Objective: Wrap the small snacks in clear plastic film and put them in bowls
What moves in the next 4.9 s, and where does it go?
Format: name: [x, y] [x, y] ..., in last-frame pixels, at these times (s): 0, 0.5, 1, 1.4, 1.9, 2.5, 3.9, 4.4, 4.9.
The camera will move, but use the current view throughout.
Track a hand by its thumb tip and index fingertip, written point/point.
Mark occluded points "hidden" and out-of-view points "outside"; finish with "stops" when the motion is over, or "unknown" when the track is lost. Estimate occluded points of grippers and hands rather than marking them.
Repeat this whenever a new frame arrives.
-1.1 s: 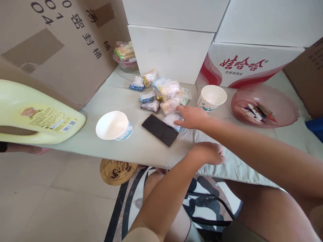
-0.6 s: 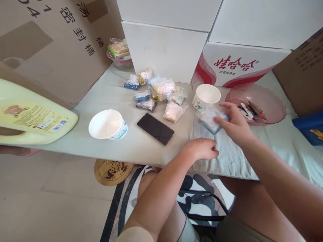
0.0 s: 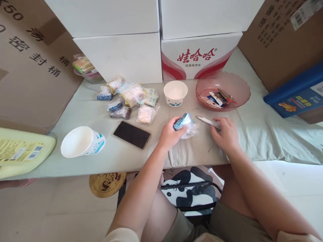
blue snack packets: [182, 122] [185, 121] [186, 118] [185, 120] [184, 121] [193, 128] [196, 127] [193, 129] [192, 129]
clear plastic film: [187, 127] [187, 123] [187, 117] [188, 116] [184, 118] [187, 123] [184, 124] [179, 124] [176, 125]
white utility knife: [209, 122] [208, 126] [212, 123] [207, 126] [214, 123] [221, 124] stops
left hand: [187, 127]/[182, 120] [188, 129]/[181, 114] [185, 129]/[178, 112] [184, 124]/[181, 114] [180, 125]/[178, 116] [184, 120]/[182, 123] [166, 112]/[165, 114] [165, 110]/[163, 109] [163, 111]/[162, 110]
right hand: [210, 127]/[209, 122] [208, 130]/[202, 128] [214, 127]/[209, 125] [208, 128]/[201, 126] [215, 125]/[212, 123] [207, 132]/[202, 131] [227, 122]/[220, 118] [205, 135]/[198, 130] [197, 146]/[192, 134]

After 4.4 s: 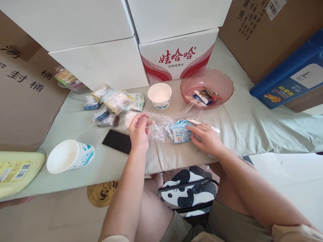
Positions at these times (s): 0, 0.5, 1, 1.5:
clear plastic film: [164, 128] [161, 130] [164, 143] [164, 133]
right hand: [192, 136]/[185, 131] [184, 148]/[179, 137] [179, 141]/[177, 126] [185, 135]/[177, 122]

